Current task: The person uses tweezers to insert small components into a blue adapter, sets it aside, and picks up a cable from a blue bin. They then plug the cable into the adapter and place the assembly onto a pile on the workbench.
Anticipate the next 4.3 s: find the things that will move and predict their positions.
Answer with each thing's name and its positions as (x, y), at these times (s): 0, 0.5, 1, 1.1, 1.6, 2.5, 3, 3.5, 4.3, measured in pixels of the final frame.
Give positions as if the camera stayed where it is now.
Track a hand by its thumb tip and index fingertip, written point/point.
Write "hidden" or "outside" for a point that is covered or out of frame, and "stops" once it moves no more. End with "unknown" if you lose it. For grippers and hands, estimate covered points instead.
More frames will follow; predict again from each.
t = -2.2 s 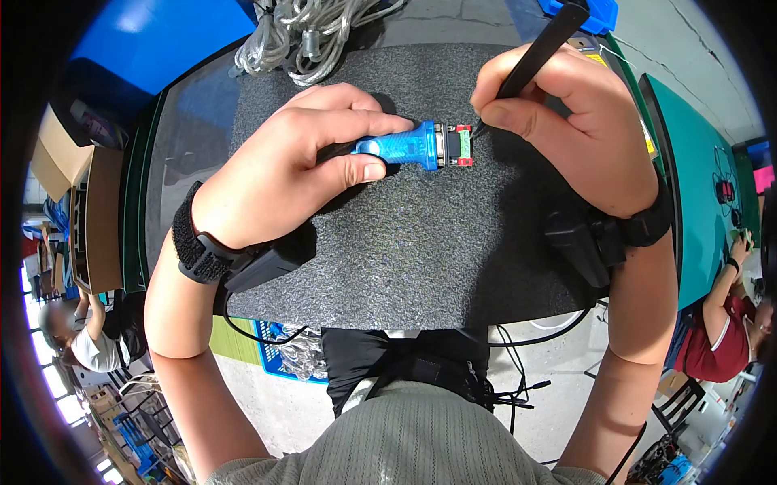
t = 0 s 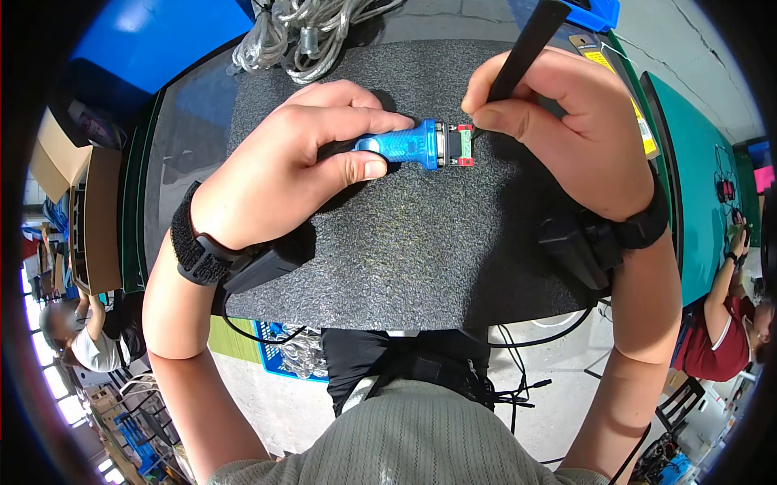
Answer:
black tweezers: (520, 64) (516, 67) (516, 64) (516, 69) (521, 82) (506, 73) (495, 69) (491, 64) (510, 72)
right hand: (482, 114)/(480, 96) (477, 116)/(476, 99) (478, 114)/(476, 97) (481, 114)/(480, 97) (488, 125)/(483, 112) (472, 127)/(470, 107) (472, 118)/(469, 99) (472, 114)/(466, 92) (483, 121)/(479, 103)

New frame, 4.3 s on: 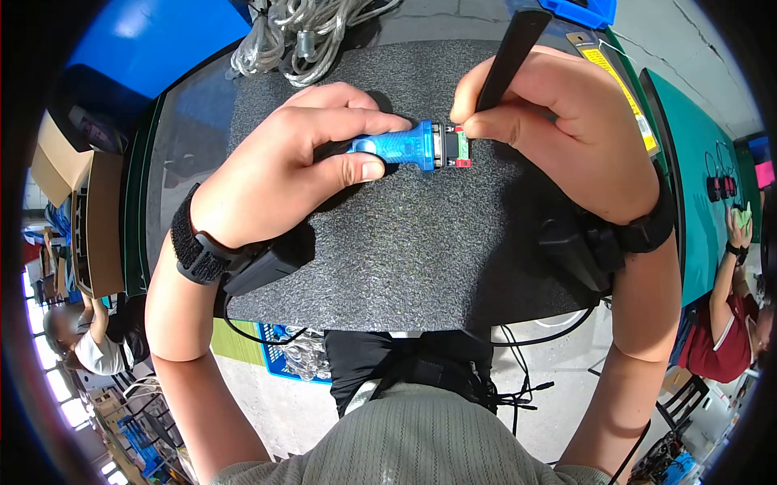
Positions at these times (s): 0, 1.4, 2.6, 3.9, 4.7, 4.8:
black tweezers: (503, 70) (473, 63) (522, 56) (508, 64) (494, 64) (495, 64)
right hand: (477, 120)/(472, 102) (467, 108)/(464, 89) (487, 98)/(483, 79) (476, 121)/(471, 100) stops

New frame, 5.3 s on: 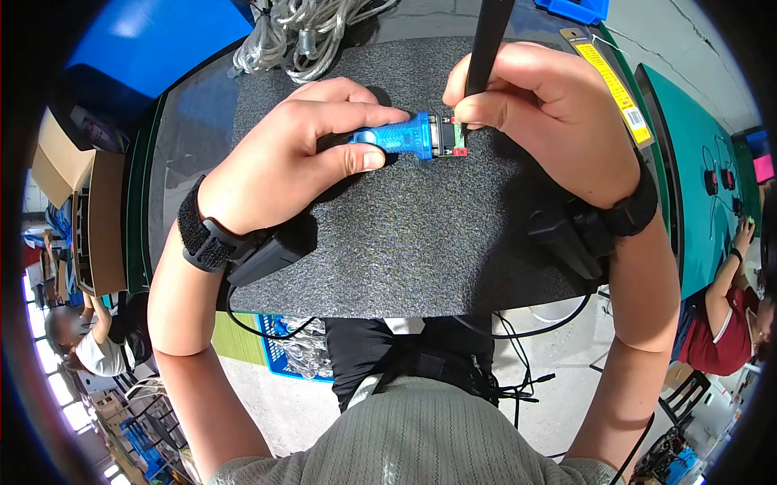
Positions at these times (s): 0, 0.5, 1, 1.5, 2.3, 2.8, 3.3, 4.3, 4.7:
black tweezers: (482, 58) (478, 58) (528, 43) (510, 54) (507, 65) (491, 60) (485, 59) (505, 58) (505, 56)
right hand: (464, 108)/(460, 94) (464, 104)/(461, 94) (505, 73)/(497, 58) (481, 102)/(473, 82) (479, 110)/(470, 93) (469, 108)/(463, 88) (463, 103)/(459, 85) (477, 97)/(472, 81) (475, 96)/(468, 82)

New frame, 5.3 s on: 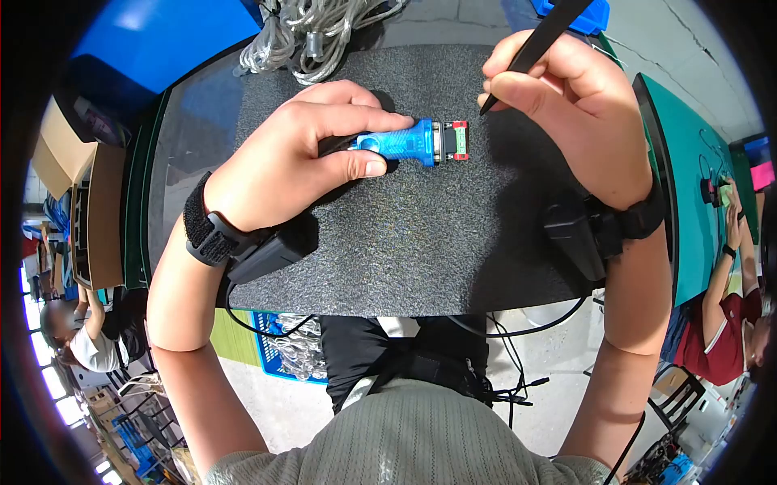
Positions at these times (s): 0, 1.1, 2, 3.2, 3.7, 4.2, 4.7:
black tweezers: (533, 50) (509, 71) (503, 75) (502, 74) (503, 74) (505, 79) (509, 72)
right hand: (502, 81)/(495, 69) (478, 121)/(474, 105) (478, 121)/(476, 109) (476, 120)/(472, 108) (474, 124)/(474, 112) (475, 126)/(478, 116) (473, 121)/(475, 106)

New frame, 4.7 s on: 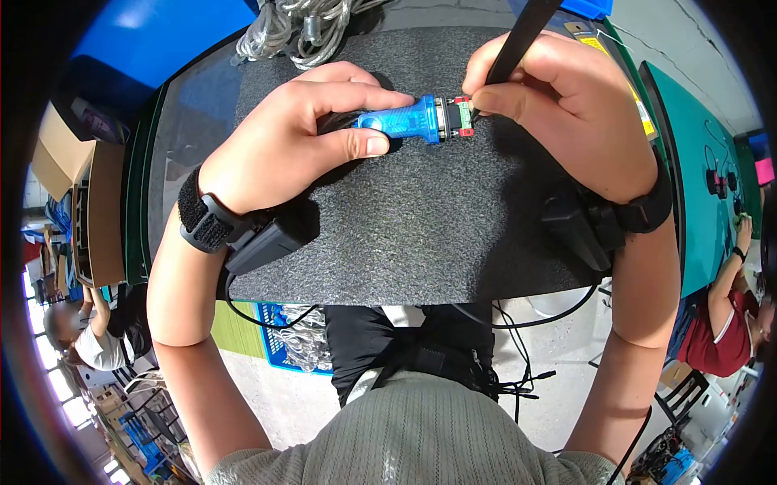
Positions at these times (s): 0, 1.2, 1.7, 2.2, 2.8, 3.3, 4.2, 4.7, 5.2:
black tweezers: (514, 50) (504, 73) (502, 70) (530, 33) (530, 33) (531, 41) (531, 23) (536, 22) (533, 28)
blue serial adapter with coiled silver cable: (408, 121) (407, 119) (407, 120) (407, 122) (406, 125) (404, 124) hidden outside hidden
right hand: (477, 101)/(478, 85) (478, 104)/(476, 94) (479, 103)/(478, 92) (511, 42)/(499, 39) (511, 41)/(501, 43) (514, 37)/(502, 32) (515, 25)/(507, 21) (520, 22)/(512, 21) (520, 25)/(510, 31)

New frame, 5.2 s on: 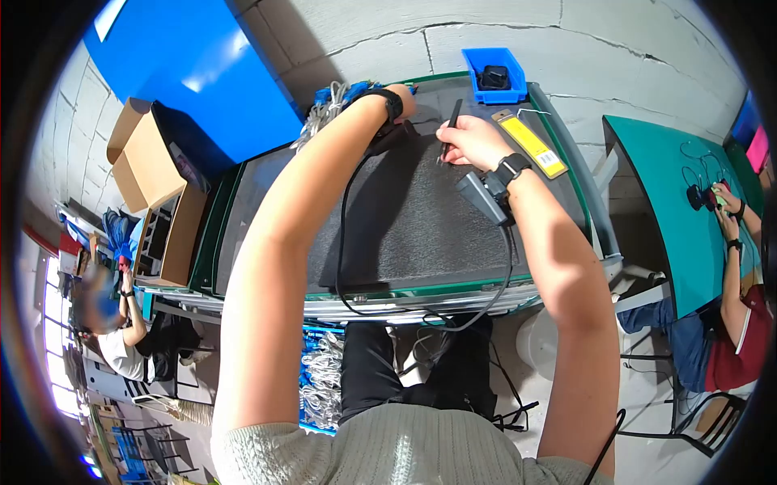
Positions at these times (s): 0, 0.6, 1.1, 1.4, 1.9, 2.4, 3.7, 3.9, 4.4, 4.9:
black tweezers: (449, 130) (450, 128) (451, 129) (457, 123) (461, 108) (428, 120) (402, 149) (400, 149) (398, 152) (394, 159)
blue serial adapter with coiled silver cable: (404, 100) (410, 103) (360, 34) (355, 65) (387, 220) (366, 207) stops
left hand: (406, 117)/(395, 118) (397, 121)/(383, 117) (344, 56)/(355, 60) (327, 101)/(330, 105) (376, 235)/(375, 190) (362, 222)/(365, 199) (359, 226)/(363, 204) unknown
right hand: (438, 131)/(439, 136) (436, 131)/(440, 136) (438, 130)/(440, 135) (445, 120)/(449, 128) (450, 108)/(454, 116) (420, 126)/(417, 122) (393, 174)/(389, 162) (389, 176)/(385, 165) (388, 179)/(384, 169) (386, 185)/(380, 173)

